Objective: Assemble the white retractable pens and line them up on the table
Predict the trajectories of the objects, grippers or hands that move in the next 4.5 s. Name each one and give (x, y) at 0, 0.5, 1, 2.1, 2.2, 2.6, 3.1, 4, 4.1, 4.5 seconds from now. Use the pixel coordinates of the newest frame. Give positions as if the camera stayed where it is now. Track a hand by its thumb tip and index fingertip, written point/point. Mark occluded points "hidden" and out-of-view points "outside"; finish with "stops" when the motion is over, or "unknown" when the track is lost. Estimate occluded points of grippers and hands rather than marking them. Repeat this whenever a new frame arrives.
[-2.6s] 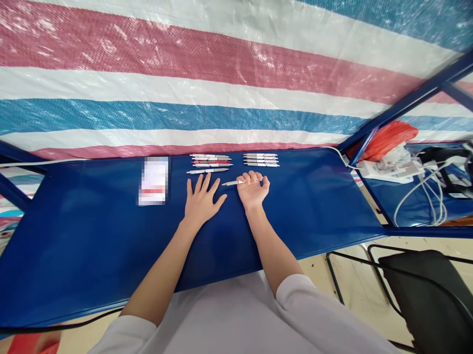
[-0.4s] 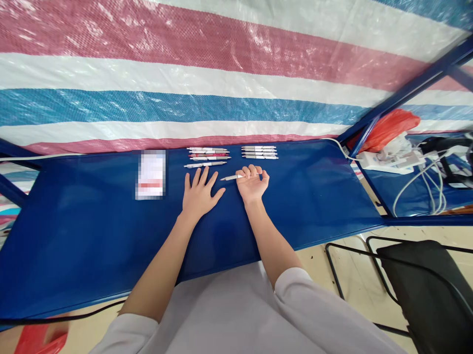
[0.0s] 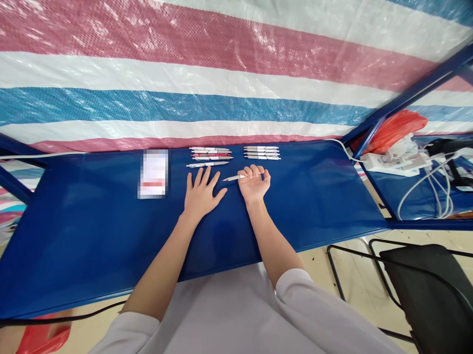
white retractable pen: (242, 176) (242, 177) (244, 176) (239, 180) (237, 180) (232, 180) (244, 174) (262, 159) stops
left hand: (225, 189)/(219, 172) (225, 189)/(219, 172) (225, 188)/(220, 172) (227, 185)/(229, 181) (226, 184)/(227, 181) (223, 185)/(225, 182) (225, 183)/(225, 173) stops
right hand: (265, 168)/(262, 175) (265, 169)/(262, 175) (272, 169)/(263, 173) (263, 166)/(259, 168) (259, 166)/(257, 164) (232, 184)/(224, 179) (243, 177)/(236, 174) (261, 160)/(255, 160) stops

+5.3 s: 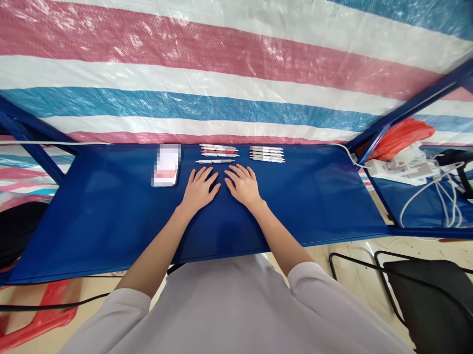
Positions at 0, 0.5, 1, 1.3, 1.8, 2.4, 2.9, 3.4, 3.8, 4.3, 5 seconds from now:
white retractable pen (barrel): (215, 161) (215, 161) (217, 161) (218, 163) (228, 170) (233, 175) (229, 183) (230, 183) (232, 179) (231, 185) (228, 184)
left hand: (218, 184)/(218, 173) (217, 174)/(219, 166) (215, 166)/(219, 161) (215, 166)/(221, 163) (227, 173)/(229, 168) (233, 180)/(234, 176) (232, 179)/(235, 184) (234, 181)/(236, 181) (236, 183)/(236, 177) (235, 183)/(237, 181) (232, 181)/(235, 181)

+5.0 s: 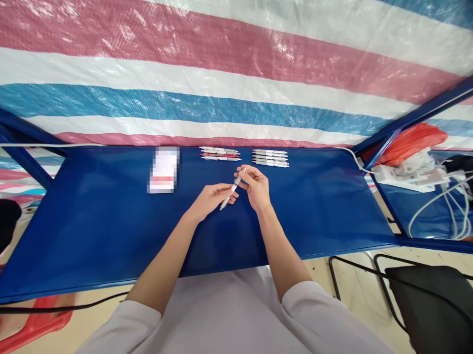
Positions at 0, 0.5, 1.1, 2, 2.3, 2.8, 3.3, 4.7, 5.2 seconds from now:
white retractable pen (barrel): (231, 192) (229, 195) (229, 193) (227, 199) (227, 199) (220, 190) (216, 183) (222, 193) (225, 202)
grey pen grip section: hidden hidden hidden (241, 169) (243, 162) (229, 158) (230, 160) (234, 161) (234, 161)
black ink refill: hidden hidden hidden (234, 183) (236, 178) (221, 170) (216, 163) (231, 181) (233, 186)
left hand: (235, 190)/(237, 188) (235, 194)/(237, 195) (233, 190)/(236, 190) (234, 190)/(234, 188) (234, 192)/(234, 188) (224, 181)/(223, 177) (218, 173)/(217, 171) (231, 190)/(229, 185) (234, 192)/(232, 189)
right hand: (240, 173)/(242, 168) (240, 173)/(240, 167) (240, 173)/(240, 168) (246, 163)/(246, 158) (249, 154)/(250, 148) (240, 158)/(236, 152) (230, 164)/(225, 165) (238, 175)/(236, 173) (235, 180)/(237, 177)

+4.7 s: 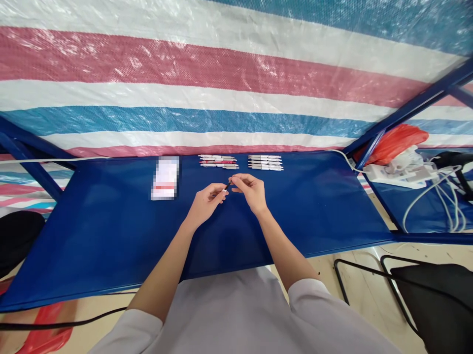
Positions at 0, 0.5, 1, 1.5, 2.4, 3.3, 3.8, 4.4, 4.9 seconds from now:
white retractable pen (barrel): (220, 196) (224, 204) (223, 202) (212, 186) (212, 185) (218, 188) (215, 185) (216, 187) (212, 184)
left hand: (228, 192)/(227, 189) (231, 195)/(230, 192) (230, 197)/(231, 191) (212, 179)/(208, 176) (215, 183)/(209, 180) (224, 188)/(221, 185) (217, 184)/(213, 178) (216, 182)/(216, 176) (213, 179)/(210, 174)
right hand: (233, 178)/(233, 177) (231, 183)/(234, 180) (242, 170)/(241, 166) (243, 174)/(242, 169) (240, 174)/(239, 172) (239, 175)/(238, 172) (237, 176)/(236, 173) (237, 176)/(236, 173) (240, 173)/(239, 170)

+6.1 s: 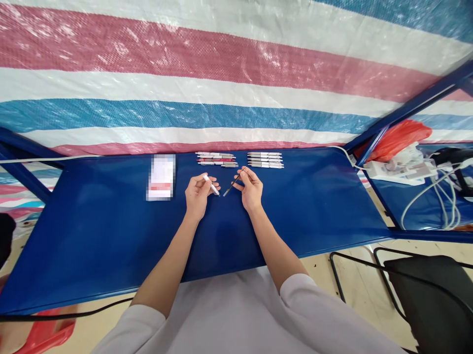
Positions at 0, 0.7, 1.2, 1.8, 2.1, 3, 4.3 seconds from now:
white retractable pen (barrel): (211, 185) (211, 185) (216, 187) (220, 194) (220, 194) (218, 193) (210, 185)
black ink refill: (232, 185) (229, 184) (230, 176) (229, 175) (225, 181) (223, 177) (213, 167)
left hand: (212, 181)/(208, 175) (213, 182)/(209, 174) (223, 188)/(220, 180) (226, 191)/(227, 184) (225, 190)/(226, 184) (223, 189)/(223, 183) (214, 180)/(212, 176)
right hand: (242, 172)/(242, 168) (234, 177)/(232, 173) (241, 162)/(242, 158) (235, 164)/(234, 160) (228, 170)/(228, 167) (225, 172)/(226, 167) (230, 166)/(225, 167)

